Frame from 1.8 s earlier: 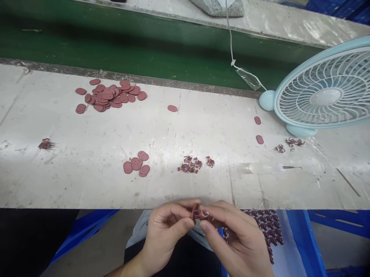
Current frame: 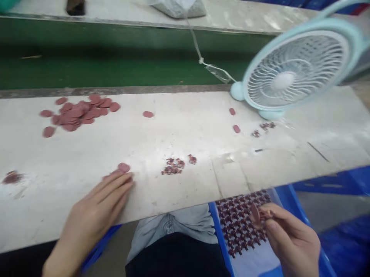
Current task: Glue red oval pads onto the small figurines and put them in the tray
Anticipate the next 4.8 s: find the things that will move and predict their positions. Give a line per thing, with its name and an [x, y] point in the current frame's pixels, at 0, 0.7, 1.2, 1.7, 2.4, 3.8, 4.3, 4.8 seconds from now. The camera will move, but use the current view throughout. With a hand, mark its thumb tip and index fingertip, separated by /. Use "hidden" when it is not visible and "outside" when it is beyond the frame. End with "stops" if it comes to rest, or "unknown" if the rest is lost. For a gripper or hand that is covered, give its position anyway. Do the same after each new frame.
clear glue bottle: [243, 155] [243, 155] [243, 155] [243, 155] [235, 172] hidden hidden hidden
red oval pad: [255, 215] [276, 232] [274, 232] hidden hidden hidden hidden hidden
small dark red figurine: [264, 215] [278, 232] [276, 230] hidden hidden hidden hidden hidden
red oval pad: hidden hidden hidden hidden [151, 205] [163, 211] [161, 213] [160, 213]
right hand: [261, 216]/[261, 210] [273, 228]/[274, 226] [270, 225]/[272, 222] [279, 208]/[265, 202] [243, 170]/[227, 172] unknown

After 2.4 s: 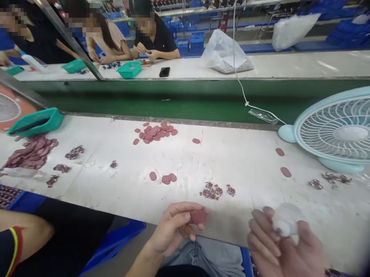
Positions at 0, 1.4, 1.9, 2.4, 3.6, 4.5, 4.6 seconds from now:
clear glue bottle: [287, 220] hidden hidden hidden [279, 204] stops
red oval pad: [198, 217] [209, 229] [208, 230] [207, 230] [202, 226] [206, 227] [206, 227]
small dark red figurine: [231, 190] [231, 190] [231, 190] [231, 190] [212, 230] stops
left hand: [194, 213]/[202, 208] [204, 227]/[210, 222] [204, 227]/[211, 222] [203, 226]/[209, 222] [199, 228]/[201, 218] [204, 232]/[204, 231] [204, 232]/[204, 231]

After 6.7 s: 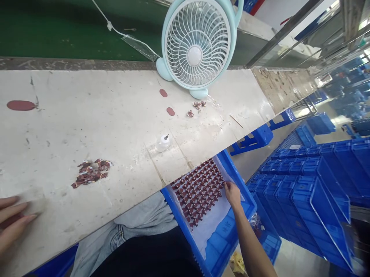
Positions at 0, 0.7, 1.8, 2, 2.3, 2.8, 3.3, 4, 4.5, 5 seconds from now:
clear glue bottle: [162, 143] [162, 143] [116, 200] [121, 194] [112, 198] [82, 225] [52, 249] [19, 268] hidden [85, 186]
red oval pad: hidden hidden hidden hidden hidden [15, 258] outside outside outside outside
right hand: [223, 183]/[225, 181] [202, 176]/[199, 172] [141, 174]/[112, 187] [138, 177]/[122, 179] [130, 186]/[114, 181] [90, 220]/[99, 193] [72, 239]/[84, 208] unknown

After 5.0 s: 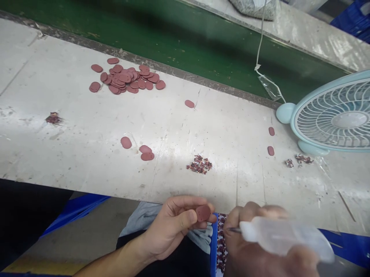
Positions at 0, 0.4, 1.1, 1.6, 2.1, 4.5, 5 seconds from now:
clear glue bottle: [258, 200] [251, 179] stops
red oval pad: [203, 213] [182, 197] [178, 194] [193, 208] [196, 213] [266, 275] [264, 271]
small dark red figurine: [206, 165] [206, 165] [214, 174] [210, 218] [205, 218] [270, 276] [268, 271]
left hand: [199, 212]/[205, 202] [177, 196]/[184, 188] [173, 192]/[180, 183] [189, 215]/[188, 198] [194, 222]/[191, 222] unknown

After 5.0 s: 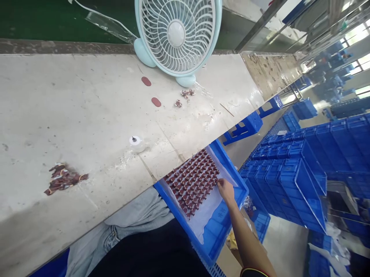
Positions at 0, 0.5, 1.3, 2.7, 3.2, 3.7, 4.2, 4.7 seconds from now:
clear glue bottle: [136, 144] [136, 144] [128, 193] hidden hidden hidden [116, 148] [116, 148]
small dark red figurine: hidden hidden hidden hidden hidden [32, 188] [32, 188] [59, 191]
small dark red figurine: hidden hidden hidden hidden hidden [10, 199] [10, 199] [36, 208]
right hand: [217, 180]/[218, 179] [191, 167]/[183, 174] [95, 210]/[88, 201] unknown

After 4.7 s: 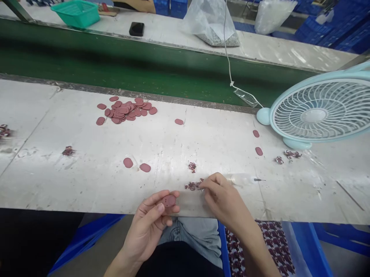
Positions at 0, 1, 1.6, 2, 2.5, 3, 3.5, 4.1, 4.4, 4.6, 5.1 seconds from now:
red oval pad: [169, 202] [185, 211] [188, 218] [190, 218] [193, 221] [195, 220] [195, 220] [194, 217] stops
small dark red figurine: [201, 184] [204, 207] [204, 214] [205, 214] [209, 213] [204, 220] [201, 218] [198, 214] stops
left hand: [166, 203]/[168, 192] [180, 212]/[185, 202] [183, 222]/[185, 210] [184, 223]/[186, 211] [189, 227]/[191, 215] [192, 232]/[189, 217] [193, 229]/[190, 228] [189, 222]/[188, 223] stops
right hand: [208, 189]/[198, 187] [211, 211]/[208, 208] [211, 222]/[207, 218] [211, 219]/[207, 215] [210, 219]/[208, 209] [206, 224]/[203, 217] [204, 222]/[200, 214] [201, 220]/[197, 208] [201, 221]/[197, 209] [200, 220]/[196, 210] [202, 218]/[199, 209]

